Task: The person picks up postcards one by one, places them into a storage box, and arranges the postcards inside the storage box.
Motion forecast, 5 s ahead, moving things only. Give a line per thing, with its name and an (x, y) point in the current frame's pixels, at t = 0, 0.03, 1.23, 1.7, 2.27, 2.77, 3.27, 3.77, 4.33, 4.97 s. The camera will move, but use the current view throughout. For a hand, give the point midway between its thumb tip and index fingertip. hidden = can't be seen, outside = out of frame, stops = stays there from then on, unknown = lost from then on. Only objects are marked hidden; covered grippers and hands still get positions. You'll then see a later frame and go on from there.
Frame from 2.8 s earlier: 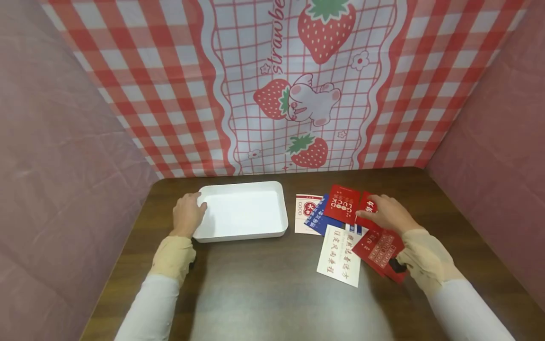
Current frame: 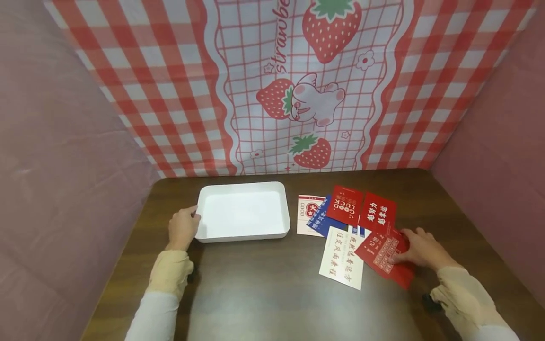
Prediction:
red postcard with boxed text: (393, 258) (392, 257) (397, 264) (396, 265) (397, 266) (398, 267) (391, 255) (380, 240) (366, 222) (347, 208)
right hand: (400, 245) (400, 245) (411, 245) (413, 245) (413, 243) (412, 242) (413, 234) unknown

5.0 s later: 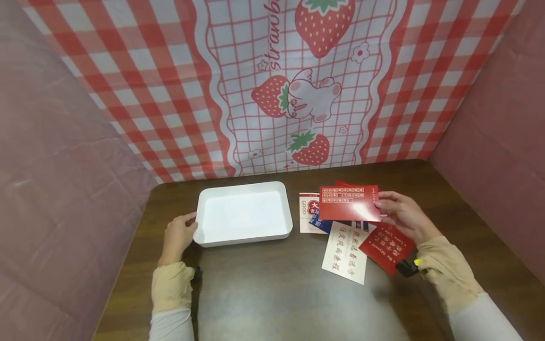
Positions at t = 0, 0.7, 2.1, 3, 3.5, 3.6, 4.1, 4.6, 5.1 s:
red postcard with boxed text: (349, 204) (315, 193) (259, 211) (247, 216) stops
right hand: (379, 197) (343, 186) (283, 204) (277, 207) (285, 199) (288, 199) (303, 200) (313, 205) (322, 214)

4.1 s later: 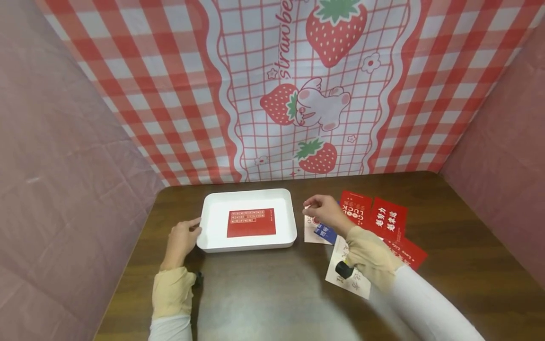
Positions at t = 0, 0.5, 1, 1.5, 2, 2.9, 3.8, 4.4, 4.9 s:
cream postcard with calligraphy: (345, 266) (345, 266) (345, 266) (345, 266) (345, 266) (349, 268) (355, 272) (342, 265) (337, 262)
right hand: (309, 209) (318, 214) (328, 223) (338, 236) (348, 242) (354, 255) (356, 245) (358, 236) (356, 234)

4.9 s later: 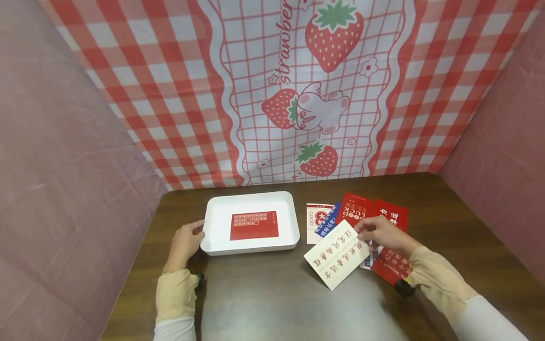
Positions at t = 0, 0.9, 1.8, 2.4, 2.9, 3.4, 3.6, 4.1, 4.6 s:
cream postcard with calligraphy: (337, 255) (335, 238) (323, 223) (308, 215) (293, 209) (279, 212) (276, 215) (262, 219) (254, 224)
right hand: (357, 234) (358, 223) (349, 213) (335, 210) (321, 203) (308, 207) (303, 210) (288, 212) (283, 218)

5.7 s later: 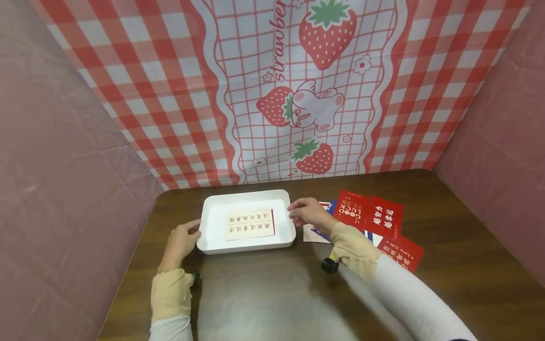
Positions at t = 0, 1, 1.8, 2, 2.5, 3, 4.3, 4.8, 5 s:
right hand: (295, 211) (326, 213) (355, 211) (360, 212) (373, 212) (380, 212) (387, 210) (391, 214) (391, 217)

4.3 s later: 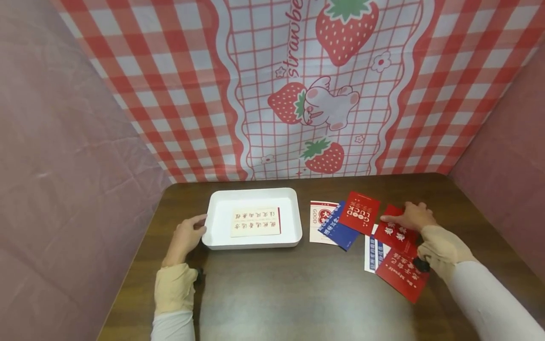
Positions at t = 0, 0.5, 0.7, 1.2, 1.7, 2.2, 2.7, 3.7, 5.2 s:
red postcard with bold white Chinese slogan: (395, 228) (398, 232) (397, 230) (396, 229) (397, 229) (393, 225) (393, 225) (389, 229) (382, 219)
right hand: (399, 214) (402, 219) (402, 222) (401, 223) (398, 226) (395, 223) (404, 230) (413, 226) (402, 209)

